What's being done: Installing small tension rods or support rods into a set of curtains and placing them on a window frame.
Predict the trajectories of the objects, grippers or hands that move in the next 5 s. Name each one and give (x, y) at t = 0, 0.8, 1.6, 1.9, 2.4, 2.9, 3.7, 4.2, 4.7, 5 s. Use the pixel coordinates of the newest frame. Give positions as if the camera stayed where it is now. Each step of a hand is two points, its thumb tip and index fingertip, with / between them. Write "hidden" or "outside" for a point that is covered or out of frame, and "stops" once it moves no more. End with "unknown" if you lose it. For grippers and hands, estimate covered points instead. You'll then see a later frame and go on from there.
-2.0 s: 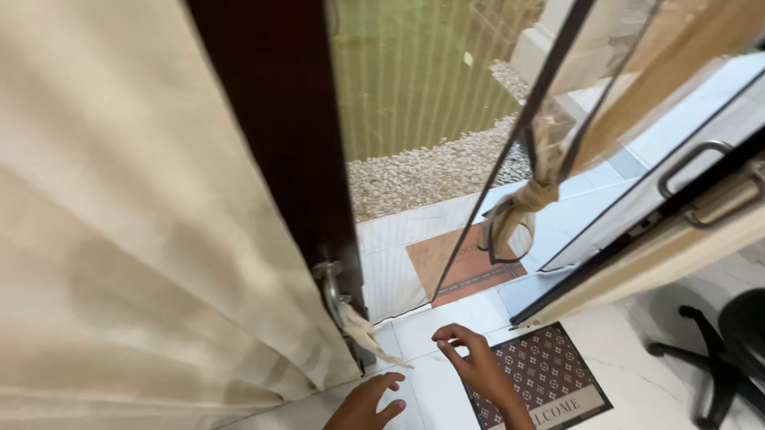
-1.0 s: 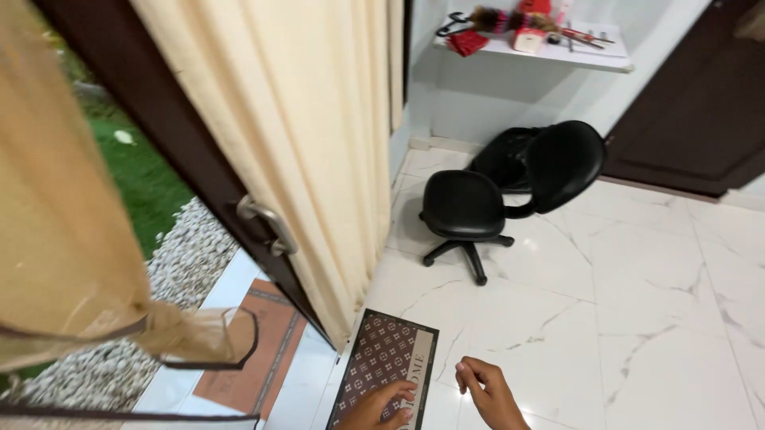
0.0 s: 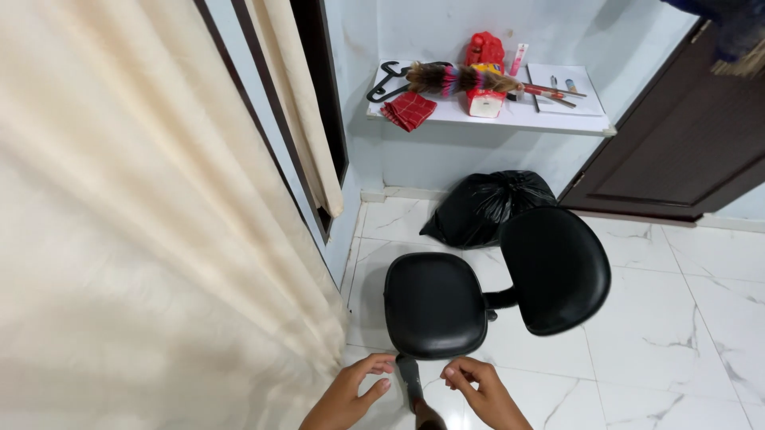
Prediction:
narrow cream floral curtain: (296, 102) (296, 102) (296, 102) (194, 91) (197, 103) (183, 113) (197, 45) (143, 10) outside outside
left hand: (391, 381)/(392, 361) (397, 234)/(396, 228) (320, 128)/(293, 116) (298, 111)/(268, 105) (275, 126)/(263, 128) (273, 114)/(248, 115) (207, 129)/(210, 140) (202, 94)/(190, 97) outside/(104, 2) outside/(100, 10)
right hand: (448, 369)/(447, 381) (423, 223)/(425, 232) (341, 137)/(342, 144) (308, 82)/(303, 83) (266, 32)/(251, 39) (256, 60)/(245, 63) outside outside outside outside

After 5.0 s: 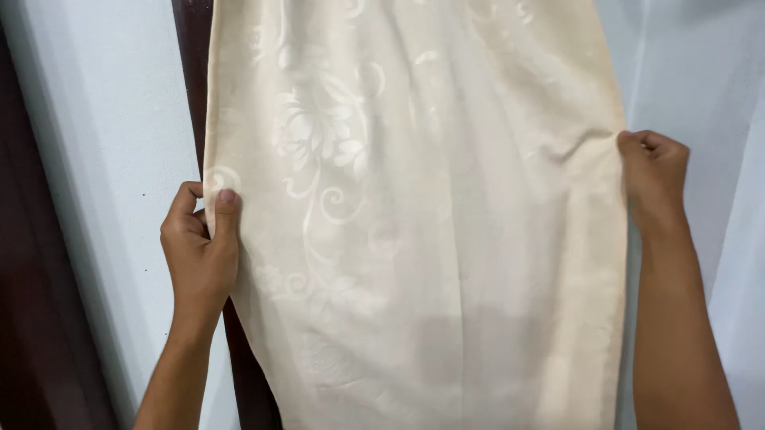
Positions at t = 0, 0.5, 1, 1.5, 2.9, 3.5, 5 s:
narrow cream floral curtain: (418, 215) (418, 232) (394, 288) (406, 313) (355, 345) (357, 374) outside
left hand: (232, 187)/(232, 205) (293, 259)/(274, 245) (271, 365)/(260, 356) outside outside outside outside
right hand: (627, 133)/(617, 147) (580, 195)/(573, 190) (544, 301)/(537, 297) (563, 354)/(563, 351) outside outside outside

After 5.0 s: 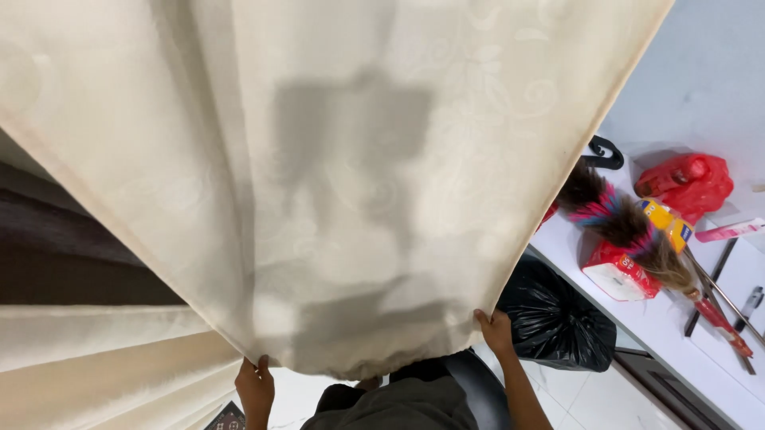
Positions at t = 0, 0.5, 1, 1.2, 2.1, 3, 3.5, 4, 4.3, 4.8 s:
narrow cream floral curtain: (347, 179) (348, 181) (405, 218) stops
red checkered cloth: (549, 213) (549, 213) (549, 213) (544, 216) outside outside outside outside (519, 393) (406, 389)
metal curtain rod with finial: (711, 301) (711, 301) (711, 301) (711, 301) (711, 301) (714, 339) outside outside (506, 412) (404, 403)
metal curtain rod with finial: (727, 301) (727, 301) (727, 301) (727, 301) (727, 301) (736, 337) outside outside (507, 405) (402, 398)
black swivel chair: (480, 392) (480, 392) (480, 392) (480, 392) (480, 392) (480, 392) (480, 392) outside outside outside
left hand: (266, 355)/(262, 353) (275, 363)/(266, 362) (341, 355)/(331, 351) (386, 338)/(380, 332) outside/(675, 424) (731, 321)/(742, 326) outside (710, 428)/(750, 425) (493, 419)/(498, 408) (396, 419)/(396, 409)
right hand: (475, 309)/(478, 310) (477, 323)/(483, 320) (502, 253)/(518, 221) (505, 249)/(510, 230) outside outside outside outside (508, 422)/(502, 411) (416, 411)/(414, 400)

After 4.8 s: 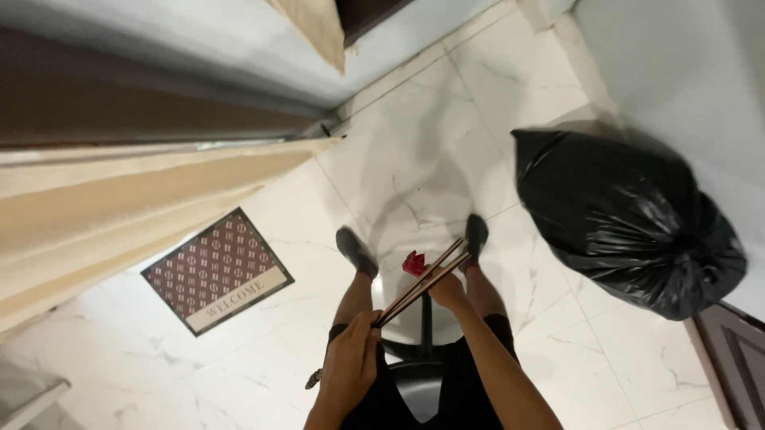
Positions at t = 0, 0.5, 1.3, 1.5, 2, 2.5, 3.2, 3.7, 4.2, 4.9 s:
red checkered cloth: (415, 263) (410, 342) (419, 285) (418, 265) (443, 258) (526, 312) outside outside outside outside
metal curtain rod with finial: (394, 313) (402, 300) (408, 253) (402, 245) (448, 331) outside outside outside hidden hidden
metal curtain rod with finial: (392, 307) (402, 300) (414, 252) (409, 242) (457, 262) (485, 417) outside outside outside outside
black swivel chair: (418, 385) (424, 389) (432, 337) (430, 326) (439, 338) hidden hidden outside stops
left hand: (375, 333)/(380, 317) (381, 317)/(386, 304) (390, 272)/(395, 261) (387, 262)/(391, 250) (418, 300)/(429, 284) outside outside outside outside outside
right hand: (425, 281)/(425, 269) (414, 362)/(422, 340) (428, 311)/(413, 284) (427, 288)/(413, 268) (424, 252)/(426, 237) (569, 335)/(576, 286) outside outside outside outside

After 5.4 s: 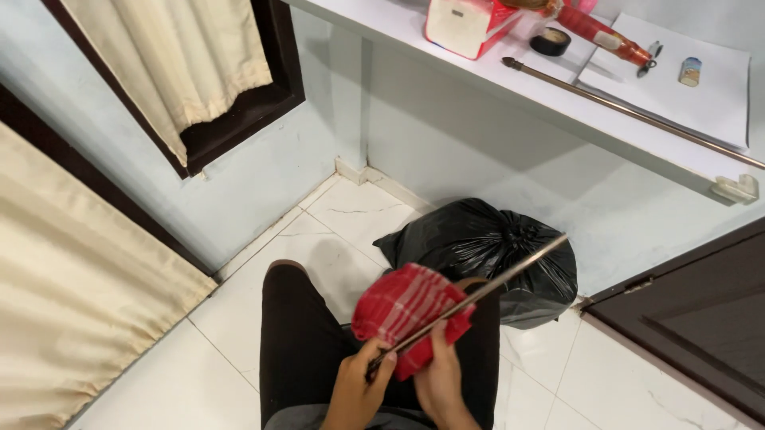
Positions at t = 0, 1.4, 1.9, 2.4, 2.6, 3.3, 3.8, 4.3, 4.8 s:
red checkered cloth: (409, 317) (404, 309) (428, 293) (464, 258) (399, 306) (444, 297) (430, 294) (463, 278) (531, 279)
metal curtain rod with finial: (464, 303) (449, 288) (453, 288) (427, 305) (429, 294) (363, 339) (356, 337) (405, 342) (429, 315)
left hand: (397, 356)/(394, 353) (381, 349)/(375, 332) (388, 353)/(380, 360) (365, 359)/(352, 355) (364, 357)/(350, 351) (303, 376)/(287, 379) (292, 379)/(278, 387) (339, 398)/(334, 406) (376, 376)/(383, 391)
right hand: (444, 322)/(427, 307) (441, 308)/(424, 287) (461, 294)/(442, 274) (497, 260)/(475, 234) (433, 300)/(417, 280) (439, 273)/(440, 272) (432, 273)/(427, 269) (469, 264)/(465, 248) (504, 301)/(532, 292)

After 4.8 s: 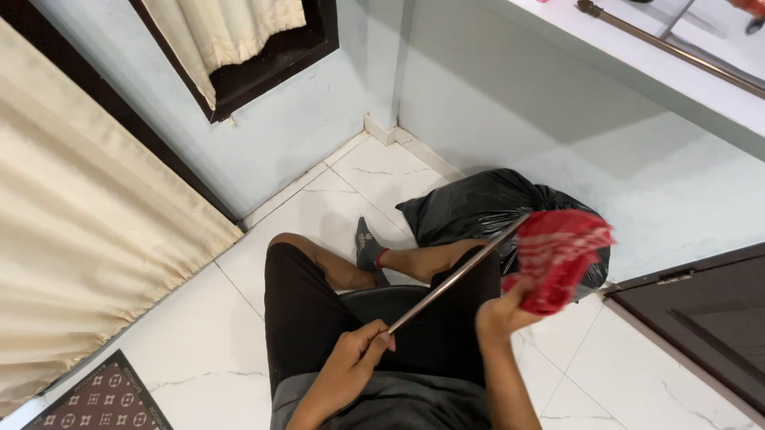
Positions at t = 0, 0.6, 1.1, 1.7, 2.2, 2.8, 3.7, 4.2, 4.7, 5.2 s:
red checkered cloth: (559, 257) (466, 217) (477, 209) (446, 216) (484, 190) (448, 219) (501, 215) (509, 221) (427, 277) (452, 267)
metal curtain rod with finial: (448, 283) (419, 281) (423, 274) (412, 276) (424, 271) (416, 281) (442, 289) (437, 297) (463, 274) (476, 274)
left hand: (389, 338)/(394, 354) (376, 325)/(383, 341) (367, 323)/(372, 340) (364, 326)/(370, 338) (372, 322)/(375, 340) (366, 334)/(374, 351) (367, 344)/(373, 357) (375, 345)/(373, 361) (396, 320)/(385, 342) (403, 327)/(386, 307)
right hand: (528, 277)/(558, 271) (454, 246)/(461, 219) (466, 246)/(471, 214) (441, 244)/(448, 217) (470, 226)/(473, 200) (430, 245)/(446, 223) (527, 204)/(513, 207) (519, 212)/(512, 212) (470, 282)/(450, 258) (497, 280)/(479, 252)

